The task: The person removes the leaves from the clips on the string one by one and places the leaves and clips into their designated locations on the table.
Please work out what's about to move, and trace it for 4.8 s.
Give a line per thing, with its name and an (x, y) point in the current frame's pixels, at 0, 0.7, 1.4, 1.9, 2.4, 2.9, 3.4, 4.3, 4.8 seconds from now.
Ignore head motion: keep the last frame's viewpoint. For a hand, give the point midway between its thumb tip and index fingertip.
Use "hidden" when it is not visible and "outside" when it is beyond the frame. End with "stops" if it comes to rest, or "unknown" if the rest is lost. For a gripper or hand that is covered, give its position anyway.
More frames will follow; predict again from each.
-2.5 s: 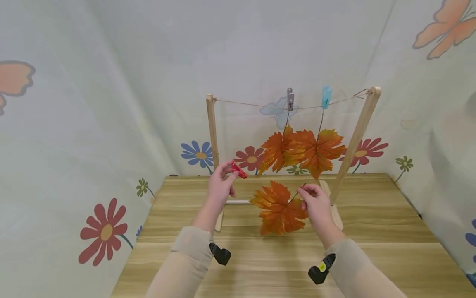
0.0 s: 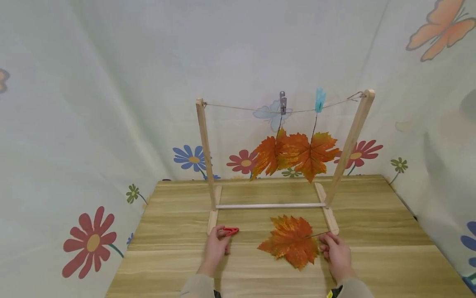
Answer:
left hand: (224, 229) (225, 229) (225, 229) (223, 228) (223, 217) (225, 201) (229, 181) (233, 149) (237, 136)
right hand: (319, 232) (318, 232) (317, 232) (316, 233) (319, 226) (324, 211) (320, 188) (321, 159) (316, 149)

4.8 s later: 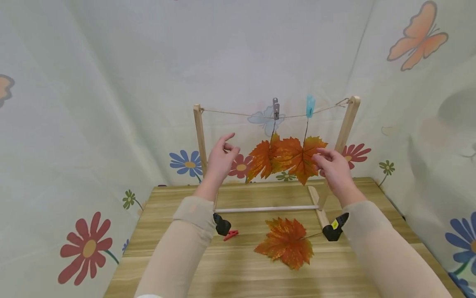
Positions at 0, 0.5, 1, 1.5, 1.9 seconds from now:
left hand: (233, 140) (243, 127) (256, 118) (265, 111) (267, 106)
right hand: (308, 152) (299, 144) (286, 140) (277, 138) (271, 134)

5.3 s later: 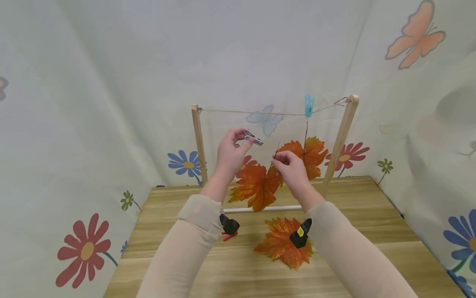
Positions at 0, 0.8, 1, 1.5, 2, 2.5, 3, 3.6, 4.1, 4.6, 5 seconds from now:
gray clothespin: (254, 138) (245, 178) (242, 184) (236, 204) (233, 225) (229, 237) (227, 242) stops
orange maple leaf: (256, 185) (273, 204) (278, 208) (283, 221) (285, 232) (286, 236) (284, 240) (285, 243) stops
left hand: (246, 135) (239, 173) (237, 179) (231, 199) (227, 222) (223, 235) (220, 242) stops
right hand: (267, 159) (285, 179) (292, 184) (300, 199) (301, 209) (302, 213) (301, 218) (303, 223) (305, 225) (306, 225) (311, 227)

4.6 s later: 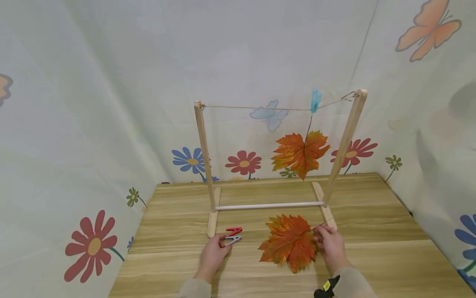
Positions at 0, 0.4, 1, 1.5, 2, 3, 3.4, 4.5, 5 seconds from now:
left hand: (225, 239) (226, 238) (221, 230) (220, 217) (225, 196) (236, 167) (243, 155) (265, 127) (281, 119)
right hand: (311, 223) (316, 225) (324, 224) (329, 217) (332, 204) (331, 179) (331, 169) (317, 140) (313, 127)

